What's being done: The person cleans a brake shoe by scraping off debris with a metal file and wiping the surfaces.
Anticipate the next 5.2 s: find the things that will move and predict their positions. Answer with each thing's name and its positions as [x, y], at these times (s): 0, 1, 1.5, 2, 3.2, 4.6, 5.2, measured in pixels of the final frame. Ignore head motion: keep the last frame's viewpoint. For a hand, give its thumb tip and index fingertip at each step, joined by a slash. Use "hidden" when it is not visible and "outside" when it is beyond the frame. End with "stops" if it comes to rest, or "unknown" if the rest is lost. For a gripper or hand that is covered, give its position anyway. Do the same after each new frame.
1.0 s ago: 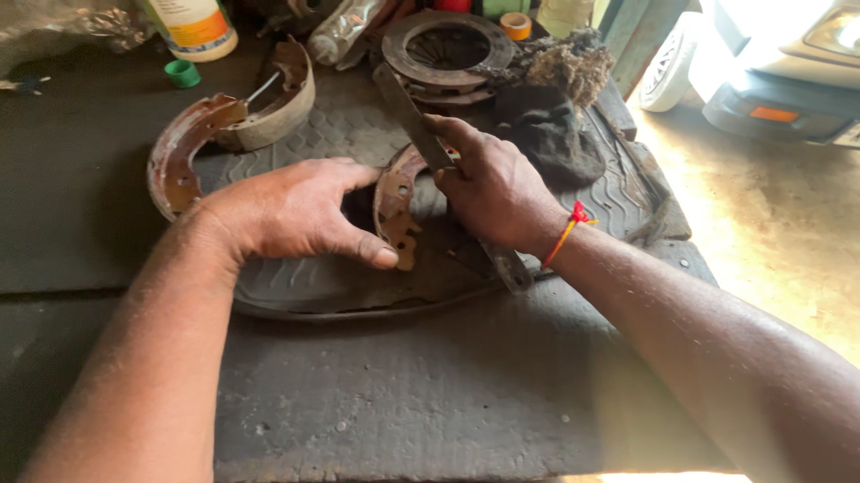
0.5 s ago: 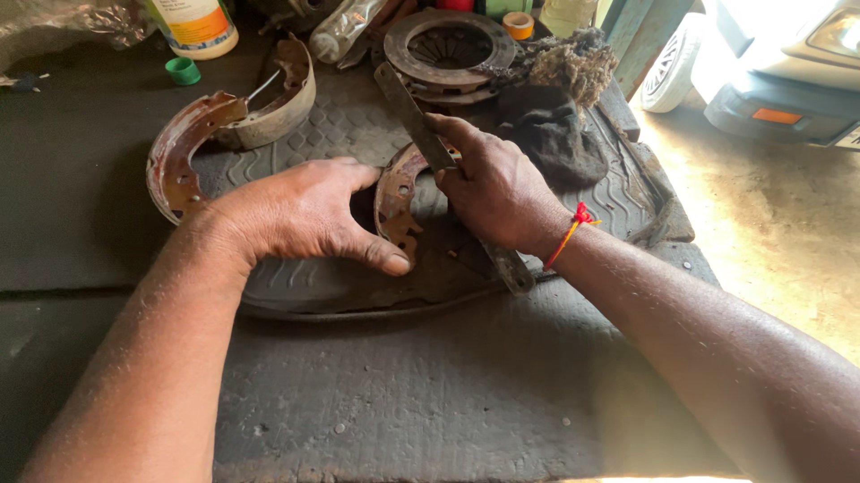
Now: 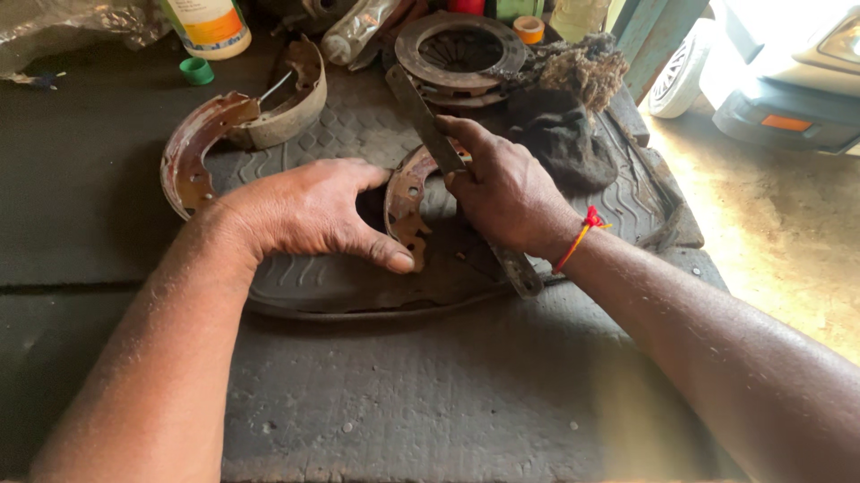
flat metal file: [460, 173] [461, 174] [461, 175] [458, 173] [460, 175] [434, 199] [432, 205]
rusty curved brake shoe: [413, 174] [412, 174] [412, 174] [409, 172] [411, 175] [412, 158] [411, 156]
left hand: [411, 271]/[405, 197] [412, 272]/[407, 204] [413, 271]/[406, 209] [410, 270]/[406, 211] [404, 269]/[403, 204] [382, 247]/[322, 205] [388, 243]/[320, 211]
right hand: [450, 177]/[439, 118] [450, 176]/[439, 120] [450, 177]/[439, 118] [448, 176]/[436, 119] [453, 179]/[441, 125] [425, 202]/[405, 156] [429, 208]/[413, 162]

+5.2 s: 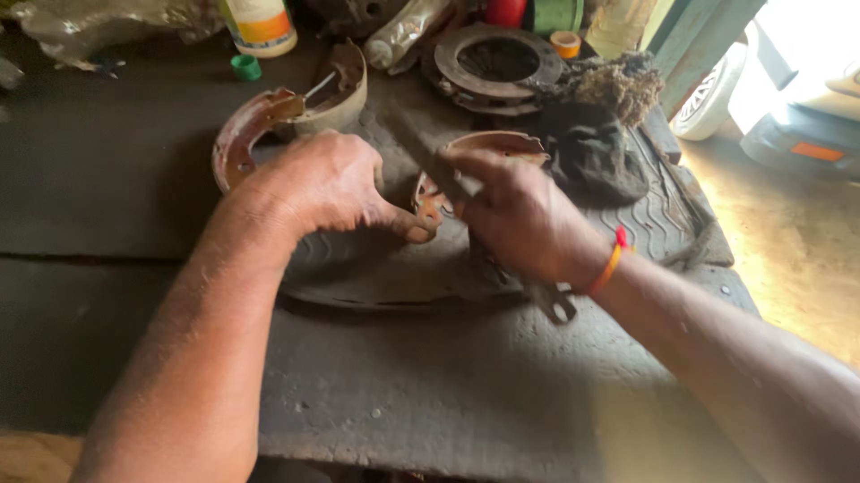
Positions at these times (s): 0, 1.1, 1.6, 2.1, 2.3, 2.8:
flat metal file: [469, 207] [466, 214] [519, 205] [550, 156] [542, 160] [495, 174]
rusty curved brake shoe: [450, 158] [452, 160] [451, 161] [456, 157] [456, 172] [418, 208]
left hand: [423, 241]/[358, 206] [423, 243]/[355, 215] [420, 246]/[355, 216] [447, 174]/[419, 141] [441, 207]/[438, 146] [436, 162]/[411, 144]
right hand: [466, 209]/[452, 164] [475, 220]/[456, 179] [476, 191]/[446, 143] [547, 151]/[550, 126] [537, 162]/[536, 130] [506, 186]/[480, 155]

